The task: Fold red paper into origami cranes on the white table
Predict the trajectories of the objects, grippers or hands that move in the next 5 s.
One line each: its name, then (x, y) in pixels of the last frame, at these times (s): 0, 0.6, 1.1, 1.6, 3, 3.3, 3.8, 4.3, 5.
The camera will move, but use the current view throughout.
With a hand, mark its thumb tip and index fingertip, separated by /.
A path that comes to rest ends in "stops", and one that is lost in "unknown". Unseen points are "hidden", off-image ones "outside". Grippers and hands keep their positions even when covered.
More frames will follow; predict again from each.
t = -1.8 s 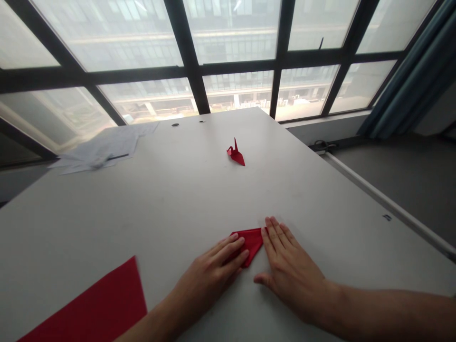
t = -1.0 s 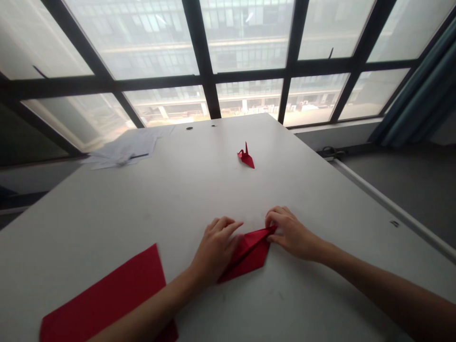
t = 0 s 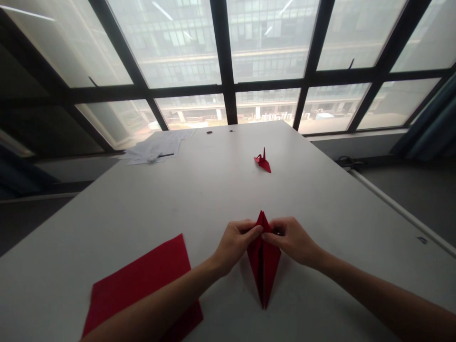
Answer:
partly folded red origami paper: (263, 256) (267, 260) (262, 251) (260, 255) (256, 260) (261, 276) (262, 278) (262, 277) (267, 258)
left hand: (264, 226)/(271, 231) (268, 229)/(274, 234) (257, 219)/(261, 228) (254, 216)/(259, 219) (255, 218)/(264, 221) (269, 230)/(269, 250) (271, 235)/(274, 248) (270, 232)/(270, 250) (260, 223)/(266, 220)
right hand: (262, 236)/(267, 242) (264, 226)/(266, 232) (261, 235)/(264, 246) (260, 239)/(264, 253) (266, 225)/(264, 226) (262, 227)/(263, 233) (265, 223)/(265, 235) stops

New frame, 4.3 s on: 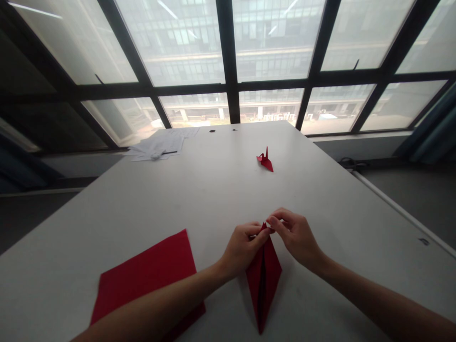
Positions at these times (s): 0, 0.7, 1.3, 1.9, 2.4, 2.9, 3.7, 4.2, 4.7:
partly folded red origami paper: (264, 272) (269, 254) (274, 257) (263, 244) (264, 242) (267, 238) (268, 239) (270, 242) (265, 239)
left hand: (272, 228)/(271, 246) (262, 219)/(268, 217) (265, 221)/(270, 224) (250, 208)/(253, 203) (252, 209)/(257, 206) (259, 217)/(262, 209) (254, 211)/(261, 211) (248, 206)/(259, 205) (260, 216)/(269, 222)
right hand: (269, 219)/(269, 227) (268, 222)/(267, 230) (267, 225)/(266, 230) (260, 236)/(263, 246) (263, 235)/(264, 244) (266, 227)/(264, 238) (270, 225)/(269, 241) (271, 224)/(265, 233) (268, 224)/(261, 234)

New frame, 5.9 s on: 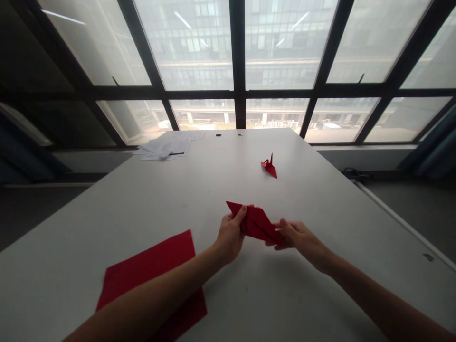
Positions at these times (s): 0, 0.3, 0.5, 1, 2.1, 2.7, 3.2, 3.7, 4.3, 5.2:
partly folded red origami paper: (256, 223) (257, 223) (259, 219) (257, 220) (259, 224) (270, 249) (261, 263) (274, 271) (274, 272) (270, 254)
left hand: (247, 206)/(252, 207) (249, 208)/(255, 209) (258, 215)/(262, 212) (258, 214)/(261, 215) (238, 203)/(247, 199) (267, 237)/(274, 239) (271, 240)/(275, 243) (271, 229)/(273, 231) (273, 231)/(276, 237) (257, 214)/(258, 220)
right hand: (278, 220)/(267, 231) (266, 241)/(262, 244) (268, 237)/(264, 239) (271, 227)/(263, 238) (273, 236)/(270, 246) (288, 251)/(291, 259) (279, 239)/(271, 226) (270, 235)/(269, 243) (270, 237)/(270, 246) (267, 243)/(265, 253)

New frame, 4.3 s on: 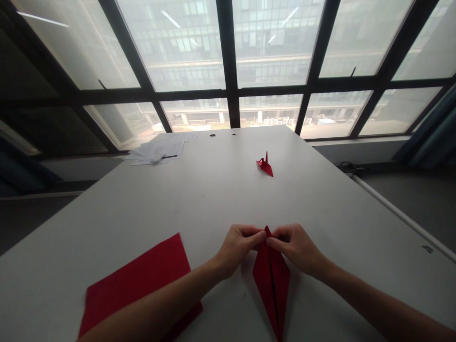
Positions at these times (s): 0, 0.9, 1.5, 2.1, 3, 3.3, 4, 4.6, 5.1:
partly folded red origami paper: (271, 276) (267, 258) (253, 231) (270, 244) (279, 253) (265, 239) (267, 239) (266, 234) (267, 235)
left hand: (269, 233)/(273, 239) (252, 217)/(253, 222) (239, 208)/(249, 208) (258, 231)/(259, 230) (276, 272)/(277, 253) (268, 251)/(267, 242) (268, 254)/(270, 249) (266, 247)/(262, 248) (264, 243)/(263, 247)
right hand: (267, 239)/(267, 248) (263, 246)/(263, 256) (261, 247)/(257, 253) (286, 252)/(283, 247) (283, 241)/(277, 244) (280, 255)/(276, 255) (283, 244)/(280, 248) (288, 239)/(287, 244) (287, 241)/(288, 244)

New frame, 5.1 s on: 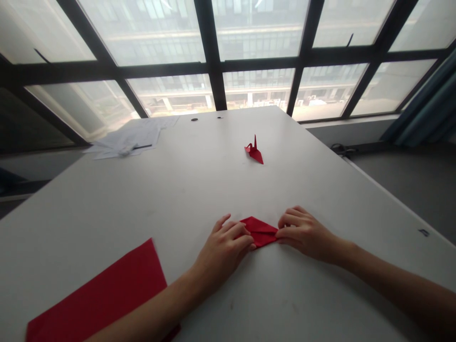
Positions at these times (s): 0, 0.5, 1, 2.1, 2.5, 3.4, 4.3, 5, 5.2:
left hand: (253, 243)/(253, 247) (251, 239)/(251, 245) (254, 242)/(251, 245) (251, 234)/(246, 242) (249, 235)/(245, 245) (245, 237)/(241, 247) (244, 237)/(237, 239) (248, 245)/(266, 238) (250, 246)/(266, 237)
right hand: (279, 238)/(280, 241) (274, 242)/(276, 243) (274, 234)/(278, 242) (275, 232)/(280, 240) (274, 232)/(280, 238) (275, 231)/(280, 238) (278, 231)/(282, 237) (294, 219)/(285, 218) (276, 268)/(269, 237)

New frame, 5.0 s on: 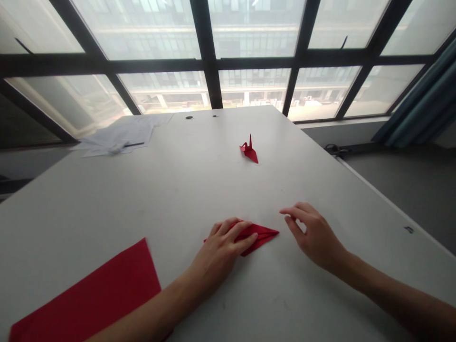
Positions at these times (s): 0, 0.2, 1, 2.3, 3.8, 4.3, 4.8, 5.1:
partly folded red origami paper: (251, 237) (249, 236) (251, 236) (247, 238) (243, 247) (257, 223) stops
left hand: (242, 244)/(260, 238) (244, 246)/(260, 236) (243, 244)/(260, 237) (259, 273)/(257, 232) (244, 244)/(250, 222) (244, 248)/(253, 235) (260, 262)/(259, 226) (251, 261)/(246, 225)
right hand: (287, 218)/(279, 217) (270, 266)/(263, 236) (268, 257)/(267, 222) (254, 279)/(255, 233) (262, 254)/(248, 247) (272, 237)/(263, 226) (258, 254)/(249, 219) (258, 250)/(253, 217)

